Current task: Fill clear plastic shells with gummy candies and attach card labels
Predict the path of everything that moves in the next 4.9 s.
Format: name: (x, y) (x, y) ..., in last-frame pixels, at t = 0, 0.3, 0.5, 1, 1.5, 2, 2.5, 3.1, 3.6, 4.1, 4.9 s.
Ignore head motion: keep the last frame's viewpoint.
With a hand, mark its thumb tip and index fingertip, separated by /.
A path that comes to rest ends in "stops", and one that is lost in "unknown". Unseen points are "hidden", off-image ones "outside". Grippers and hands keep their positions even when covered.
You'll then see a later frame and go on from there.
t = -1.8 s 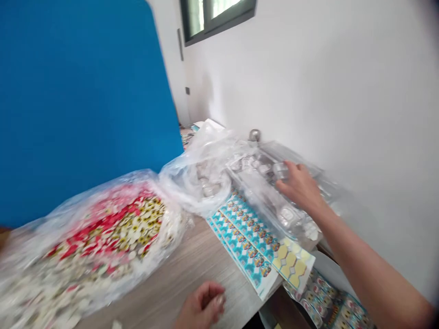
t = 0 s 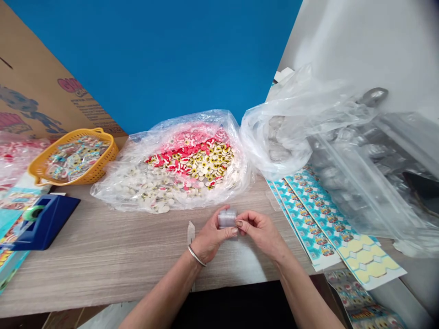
clear plastic shell: hidden hidden hidden (243, 222) (263, 203) stops
clear plastic shell: hidden hidden hidden hidden (241, 223) (252, 201) stops
right hand: (236, 222)/(236, 225) (237, 222)/(239, 227) (238, 220)/(240, 226) (244, 215)/(245, 219) (242, 218)/(243, 224) (238, 224)/(239, 231) (249, 208)/(251, 213) (238, 223)/(239, 227) (242, 216)/(244, 221) (251, 208)/(252, 211) (238, 221)/(240, 226)

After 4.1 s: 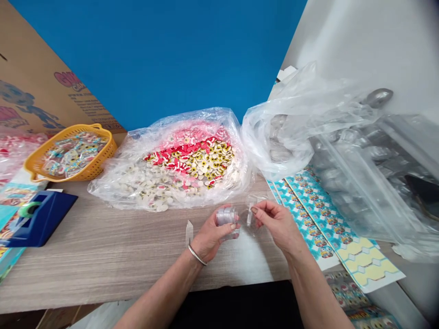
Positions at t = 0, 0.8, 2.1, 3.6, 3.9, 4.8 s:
right hand: (251, 209)/(252, 212) (237, 222)/(239, 227) (249, 207)/(255, 208) (239, 218)/(239, 221) (248, 208)/(249, 208) (251, 204)/(255, 208)

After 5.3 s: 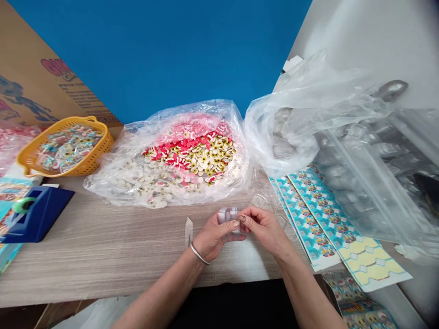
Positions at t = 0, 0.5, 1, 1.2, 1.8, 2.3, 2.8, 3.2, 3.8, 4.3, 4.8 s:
left hand: (241, 223)/(241, 218) (242, 224)/(235, 213) (242, 224)/(236, 211) (243, 225)/(238, 213) (240, 220)/(237, 210) (241, 222)/(237, 212) (240, 222)/(240, 215) (240, 220)/(235, 210) (236, 217)/(234, 209) stops
right hand: (239, 216)/(240, 223) (240, 214)/(242, 218) (245, 209)/(246, 215) (238, 218)/(237, 225) (250, 206)/(251, 212) (239, 217)/(238, 223) (241, 216)/(242, 224) (253, 201)/(254, 204) (250, 208)/(250, 214) (252, 202)/(251, 199) (252, 202)/(255, 204)

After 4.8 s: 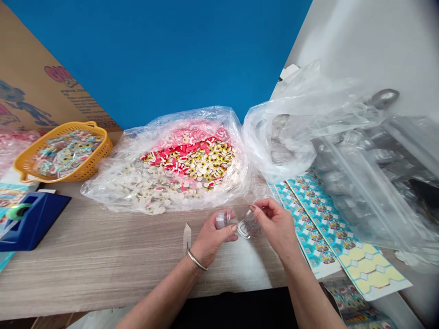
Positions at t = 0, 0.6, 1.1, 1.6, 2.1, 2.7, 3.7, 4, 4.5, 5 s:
clear plastic shell: (247, 225) (250, 264) stops
right hand: (251, 209)/(253, 210) (250, 208)/(256, 205) (235, 224)/(235, 229) (242, 218)/(242, 225) (236, 223)/(237, 227) (235, 225)/(234, 230) (242, 221)/(242, 227) (259, 199)/(261, 203) (253, 206)/(253, 205) (235, 224)/(235, 230)

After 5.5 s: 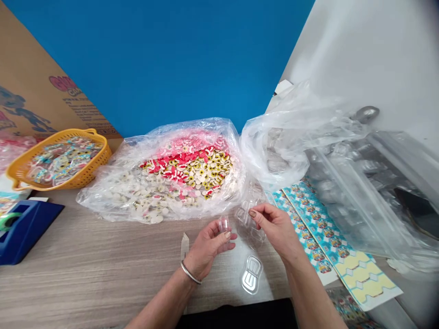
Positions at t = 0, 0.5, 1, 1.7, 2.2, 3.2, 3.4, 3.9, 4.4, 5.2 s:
clear plastic shell: hidden hidden hidden hidden hidden (184, 189) (186, 188) (190, 187) (194, 191) (194, 194)
yellow eyes gummy candy: hidden hidden hidden hidden hidden hidden (203, 179) (193, 179) (191, 182) hidden
left hand: (232, 232)/(230, 225) (236, 233)/(234, 225) (240, 233)/(235, 226) (237, 232)/(230, 221) (238, 237)/(232, 222) (187, 186)/(184, 178) (188, 188)/(184, 176) (198, 186)/(198, 177) (192, 184)/(195, 186) (193, 183)/(195, 188)
right hand: (250, 212)/(250, 217) (234, 225)/(232, 231) (238, 226)/(236, 231) (240, 221)/(239, 224) (235, 228)/(235, 231) (204, 184)/(200, 181) (204, 183)/(201, 184) (196, 180)/(191, 183) (197, 183)/(189, 185) (200, 186)/(195, 186)

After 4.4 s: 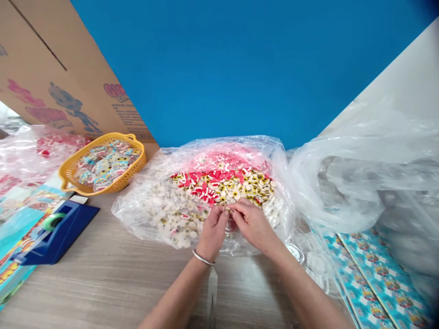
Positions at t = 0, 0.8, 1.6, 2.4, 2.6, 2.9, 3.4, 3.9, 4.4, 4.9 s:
clear plastic shell: (230, 220) (230, 223) (233, 218) (263, 245) (277, 257) (289, 254) (302, 269) (235, 271) (184, 274) (121, 277)
yellow eyes gummy candy: (226, 207) hidden hidden (262, 233) (278, 244) (289, 242) (298, 255) (233, 257) (185, 261) (126, 266)
red and white teeth gummy candy: hidden hidden (234, 217) (264, 257) (278, 268) (289, 265) (308, 282) (238, 285) (184, 287) (116, 289)
clear plastic shell lid: hidden hidden hidden hidden hidden (350, 200) (306, 272) (235, 271) (184, 274) (121, 277)
left hand: (229, 211)/(230, 213) (229, 210)/(230, 214) (231, 203)/(230, 205) (264, 239)/(253, 232) (277, 245)/(265, 239) (286, 243)/(275, 240) (288, 248)/(283, 247) (245, 262)/(237, 253) unknown
right hand: (234, 211)/(224, 211) (237, 215)/(231, 214) (241, 216)/(233, 218) (308, 221)/(297, 215) (340, 199)/(336, 192) (337, 194)/(332, 195) (308, 266)/(296, 268) (256, 278)/(257, 293) (327, 289)/(322, 291) (300, 275)/(295, 271)

